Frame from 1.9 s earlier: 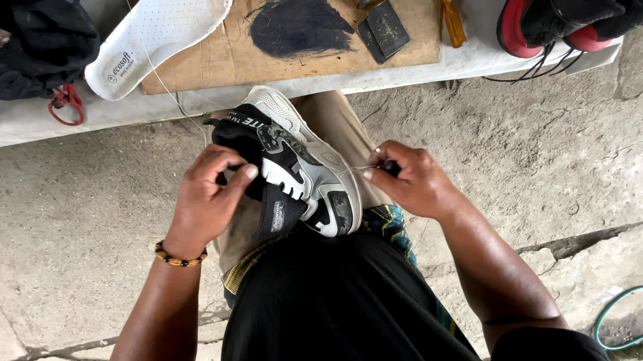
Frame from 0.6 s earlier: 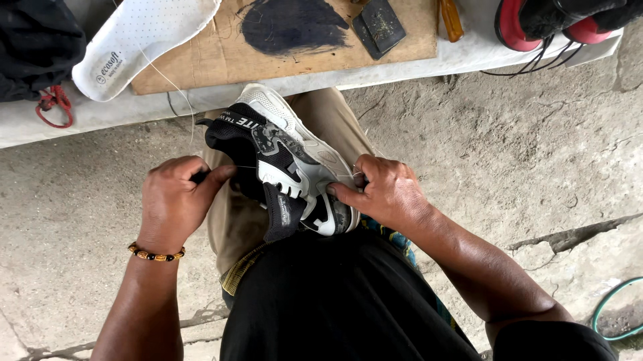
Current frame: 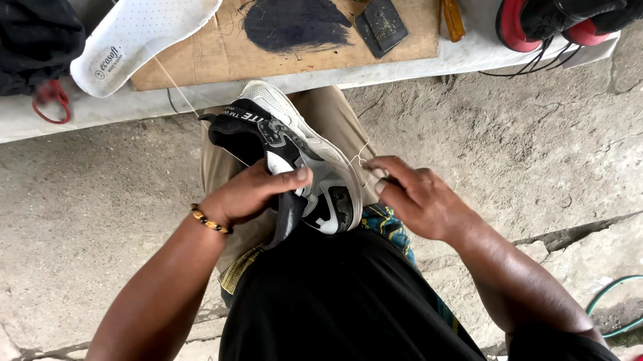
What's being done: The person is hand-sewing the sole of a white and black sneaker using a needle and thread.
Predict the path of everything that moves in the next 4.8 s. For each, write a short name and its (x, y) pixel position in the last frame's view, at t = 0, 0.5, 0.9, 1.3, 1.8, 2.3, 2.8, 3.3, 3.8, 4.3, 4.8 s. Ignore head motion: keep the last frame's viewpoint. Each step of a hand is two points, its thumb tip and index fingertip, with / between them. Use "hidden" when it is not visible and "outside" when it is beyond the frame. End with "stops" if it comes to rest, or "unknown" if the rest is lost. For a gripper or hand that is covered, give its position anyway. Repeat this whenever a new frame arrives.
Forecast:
sewing awl with red and black handle: (386, 179) (367, 187) (368, 186) (365, 186) (363, 184) (361, 181) (358, 179) (353, 178) stops
white sewing thread: (360, 157) (358, 156) (358, 156) (358, 156) (358, 156) (358, 156) (251, 184) (198, 99) (225, 167) (256, 182) (227, 167)
left hand: (312, 172)/(314, 174) (303, 154)/(314, 157) (302, 148)/(307, 158) (306, 151)/(312, 159) (309, 159)/(312, 158) (301, 175)/(308, 175) (239, 188)/(237, 185) (266, 189)/(260, 183) (300, 194)/(283, 191) (219, 182)/(227, 181) (308, 177)/(300, 181)
right hand: (381, 189)/(366, 169) (364, 187)/(350, 173) (367, 185)/(349, 173) (368, 185)/(351, 173) (358, 187)/(364, 189) (347, 185)/(353, 180) (356, 183)/(359, 175) (353, 184)/(358, 175) (348, 179)/(357, 174) (353, 182)/(362, 173) (346, 179)/(355, 175)

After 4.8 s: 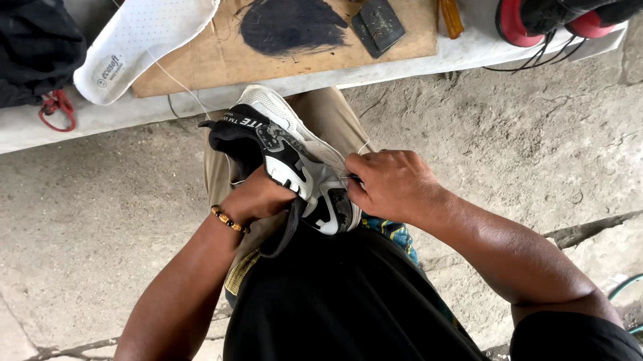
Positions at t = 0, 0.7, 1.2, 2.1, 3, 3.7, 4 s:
sewing awl with red and black handle: (354, 178) (364, 186) (375, 178) (384, 179) (378, 180) stops
white sewing thread: (229, 168) (357, 159) stops
left hand: (309, 177)/(301, 182) (298, 180)/(288, 169) (218, 170)/(199, 183) (257, 182)/(243, 187) stops
right hand: (347, 179)/(356, 175) (351, 198)/(352, 193) (363, 185)/(354, 177) (380, 183)/(373, 172) (370, 187)/(364, 175) stops

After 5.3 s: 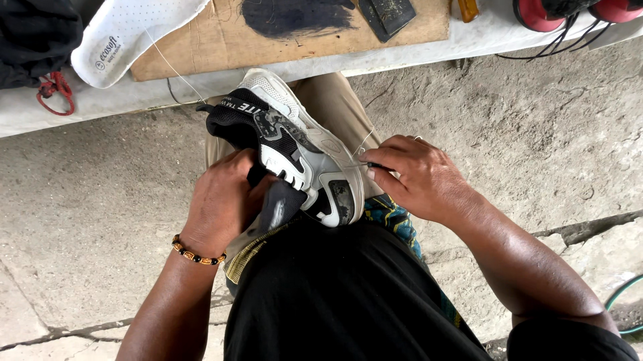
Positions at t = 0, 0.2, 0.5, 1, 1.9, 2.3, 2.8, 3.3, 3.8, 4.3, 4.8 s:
left hand: (273, 180)/(260, 169) (275, 179)/(260, 169) (286, 185)/(266, 175) (295, 188)/(267, 180) stops

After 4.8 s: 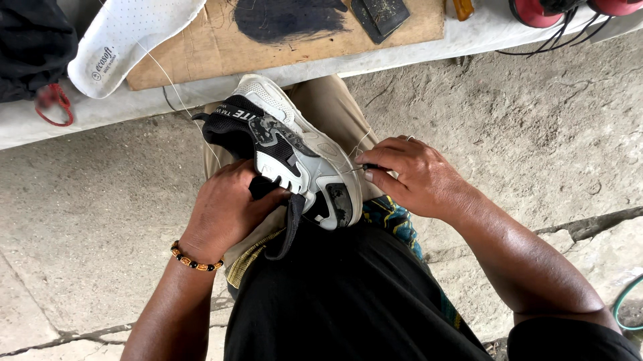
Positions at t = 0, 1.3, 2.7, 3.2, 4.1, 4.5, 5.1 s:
sewing awl with red and black handle: (370, 166) (371, 165) (458, 157) (456, 137) (453, 116) (380, 165) (387, 165)
white sewing thread: (357, 151) (358, 156) (394, 143) (390, 137) (385, 131) (367, 146) (361, 162)
right hand: (363, 170)/(355, 159) (363, 168)/(357, 158) (473, 144)/(443, 132) unknown

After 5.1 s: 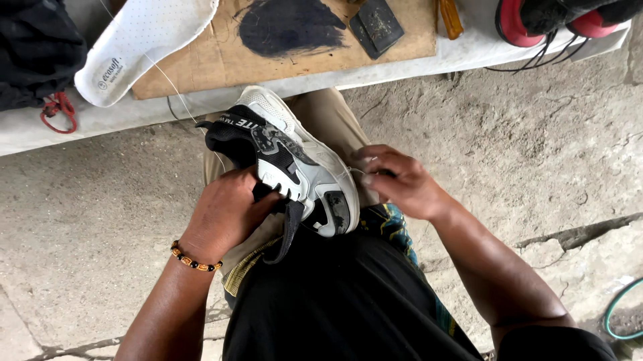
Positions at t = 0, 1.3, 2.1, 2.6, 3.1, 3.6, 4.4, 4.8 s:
sewing awl with red and black handle: (382, 173) (386, 182) (367, 190) (362, 191) (357, 189) (352, 188) (362, 178) (355, 181)
white sewing thread: (357, 170) (360, 158) (360, 158) (360, 158) (360, 158) (360, 158) (248, 184) (201, 107)
left hand: (279, 197)/(264, 191) (300, 172)/(299, 182) (311, 176)/(321, 170) (313, 180)/(322, 168) (317, 183)/(324, 165) (314, 190)/(322, 164) (229, 188)/(228, 188) (265, 182)/(261, 182)
right hand: (367, 177)/(356, 176) (378, 188)/(367, 168) (369, 189)/(355, 177) (367, 190)/(352, 184) (357, 195)/(361, 196) (350, 195)/(350, 192) (355, 183)/(354, 176) (353, 186)/(361, 182)

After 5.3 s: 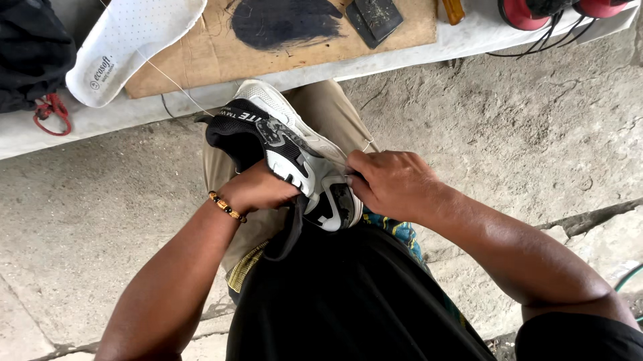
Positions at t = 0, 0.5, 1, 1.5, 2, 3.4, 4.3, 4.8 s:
sewing awl with red and black handle: (355, 174) (374, 176) (390, 181) (373, 173) (371, 171) (369, 193) (380, 175) (379, 176)
white sewing thread: (196, 102) (237, 172) (365, 168) (363, 162) (352, 169) (358, 159) stops
left hand: (303, 187)/(304, 177) (307, 188)/(299, 188) (271, 185)/(263, 188) (218, 171)/(196, 179) (241, 182)/(228, 167) (271, 184)/(268, 189) (285, 186)/(273, 177) (285, 191)/(267, 167)
right hand: (352, 177)/(357, 171) (347, 185)/(364, 168) (386, 176)/(375, 179) (368, 173)/(363, 166) (364, 177)/(358, 164) (375, 190)/(360, 190) (369, 181)/(366, 168) (371, 180)/(367, 168)

